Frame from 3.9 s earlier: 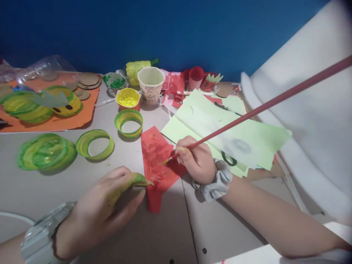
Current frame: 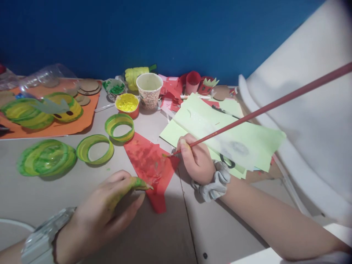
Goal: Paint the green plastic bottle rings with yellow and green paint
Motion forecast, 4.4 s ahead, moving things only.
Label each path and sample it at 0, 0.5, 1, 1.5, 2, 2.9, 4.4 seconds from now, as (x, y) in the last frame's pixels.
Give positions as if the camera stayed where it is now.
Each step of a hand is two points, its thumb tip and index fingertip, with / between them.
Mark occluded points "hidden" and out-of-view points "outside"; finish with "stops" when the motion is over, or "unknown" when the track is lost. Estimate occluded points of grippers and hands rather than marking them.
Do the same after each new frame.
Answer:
long red paintbrush: (259, 112) (260, 99) (262, 102) (235, 99) (228, 101) (256, 137) (258, 137)
left hand: (138, 196)/(144, 194) (138, 195)/(138, 203) (138, 195)/(140, 202) (139, 198)/(140, 205) (140, 194)/(142, 202) (137, 195)/(139, 204) (138, 196)/(139, 199)
right hand: (179, 143)/(181, 154) (182, 140)/(180, 151) (175, 144)/(179, 151) (175, 137)/(183, 147) (177, 135)/(173, 137) (178, 151)/(168, 141) (177, 144)/(169, 134)

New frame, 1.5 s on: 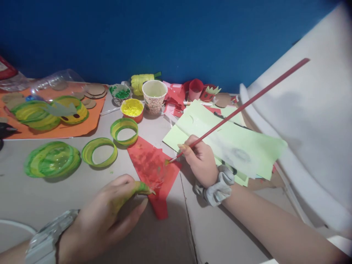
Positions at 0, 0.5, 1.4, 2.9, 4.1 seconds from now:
long red paintbrush: (238, 111) (231, 113) (258, 149) (260, 149) (185, 120)
paint-stained red paper scrap: (155, 171) (155, 171) (154, 171) (151, 174) (139, 177)
left hand: (142, 204)/(143, 211) (144, 200)/(145, 208) (141, 202)/(143, 210) (142, 202)/(142, 206) (120, 194)/(124, 170)
right hand: (179, 144)/(186, 155) (181, 142)/(177, 144) (182, 158)/(173, 148) (181, 151)/(173, 141) (167, 109)/(158, 137)

